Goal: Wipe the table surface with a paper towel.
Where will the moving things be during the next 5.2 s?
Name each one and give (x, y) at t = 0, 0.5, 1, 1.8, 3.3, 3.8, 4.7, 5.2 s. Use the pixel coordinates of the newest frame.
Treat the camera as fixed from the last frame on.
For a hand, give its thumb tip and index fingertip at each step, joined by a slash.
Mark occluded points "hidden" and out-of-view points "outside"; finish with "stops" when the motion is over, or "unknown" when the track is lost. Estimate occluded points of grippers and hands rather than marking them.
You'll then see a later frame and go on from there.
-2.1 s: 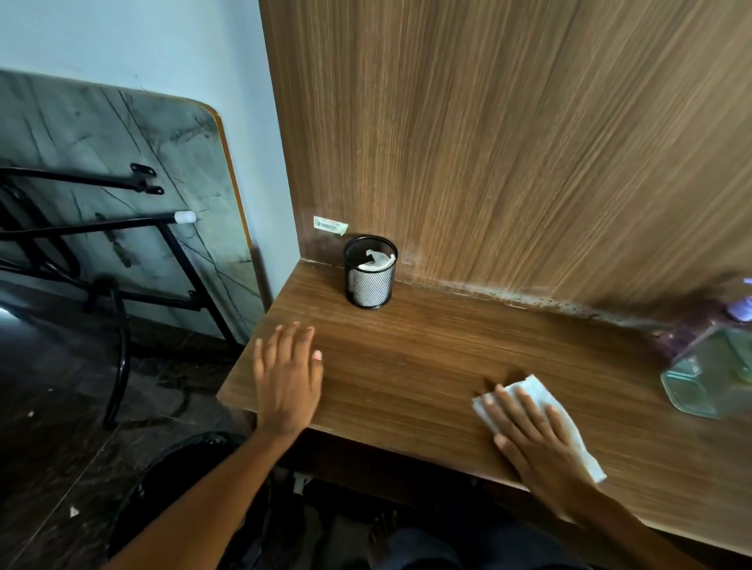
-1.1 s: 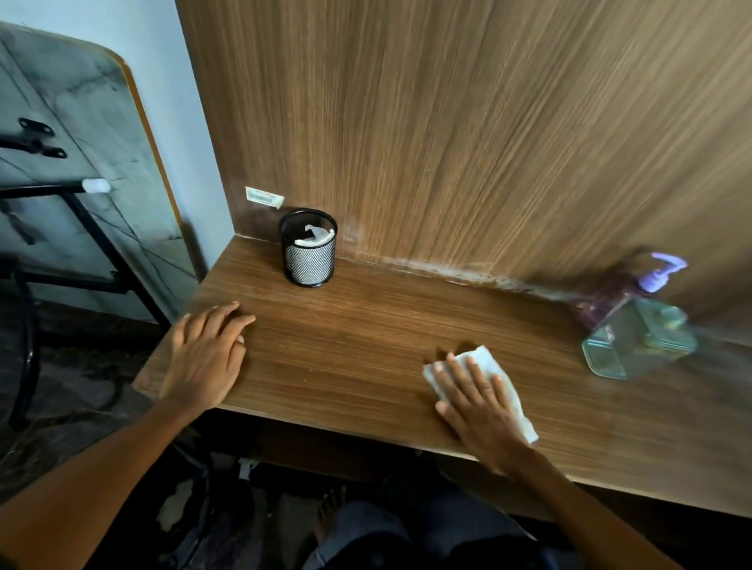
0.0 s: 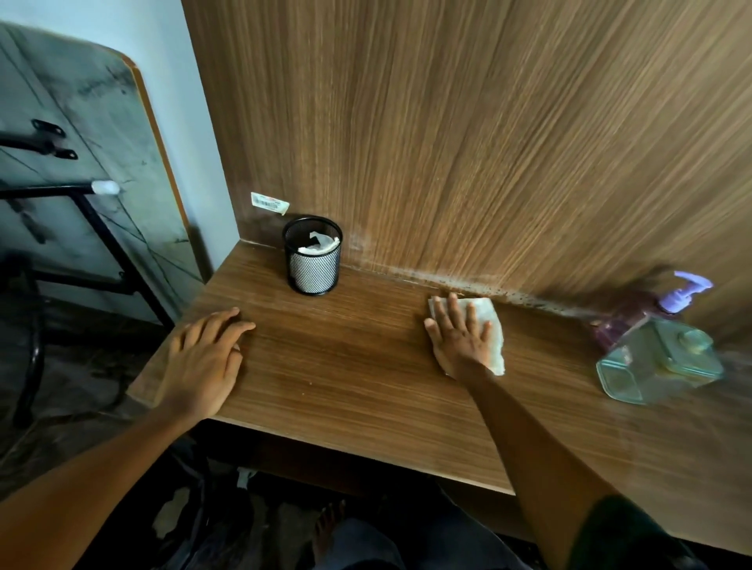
white paper towel: (472, 331) (367, 414) (526, 396) (402, 341) (499, 404) (301, 378) (355, 408) (328, 434)
left hand: (237, 352)/(247, 330) (233, 352)/(247, 327) (233, 351)/(246, 327) (236, 350)/(246, 328) (239, 349)/(251, 330) (230, 341)/(243, 320) (240, 353)/(247, 332) (327, 467)/(362, 448)
right hand: (428, 320)/(438, 296) (352, 437)/(321, 414) (562, 374)/(551, 355) (366, 341)/(377, 315) (462, 371)/(496, 362) (267, 387)/(271, 359) (319, 424)/(316, 408) (355, 406)/(326, 425)

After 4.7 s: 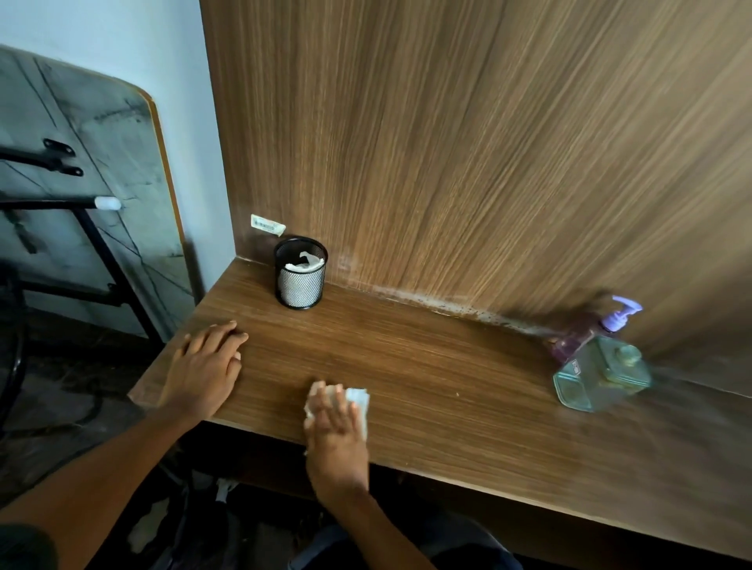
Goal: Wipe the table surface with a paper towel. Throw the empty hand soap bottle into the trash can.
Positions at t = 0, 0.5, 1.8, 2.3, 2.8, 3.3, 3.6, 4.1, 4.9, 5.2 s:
white paper towel: (341, 409) (322, 423) (46, 472) hidden hidden hidden hidden hidden hidden hidden
clear green square soap bottle: (600, 374) (600, 374) (600, 374) (600, 374) (600, 374) (596, 369) (560, 365) (411, 382) (87, 467) (134, 485)
left hand: (234, 357)/(241, 338) (321, 450)/(352, 433) (55, 475)/(46, 475) (73, 484)/(87, 462) (448, 403)/(451, 400) (542, 406)/(546, 407) (521, 393)/(532, 384) (418, 428)/(428, 324) (70, 506)/(47, 436) (122, 501)/(105, 458)
right hand: (309, 422)/(304, 410) (345, 400)/(321, 414) (61, 468)/(45, 443) (108, 502)/(83, 488) (523, 398)/(510, 385) (590, 365)/(646, 368) (562, 373)/(604, 358) (416, 439)/(421, 352) (132, 438)/(126, 363) (128, 462)/(126, 365)

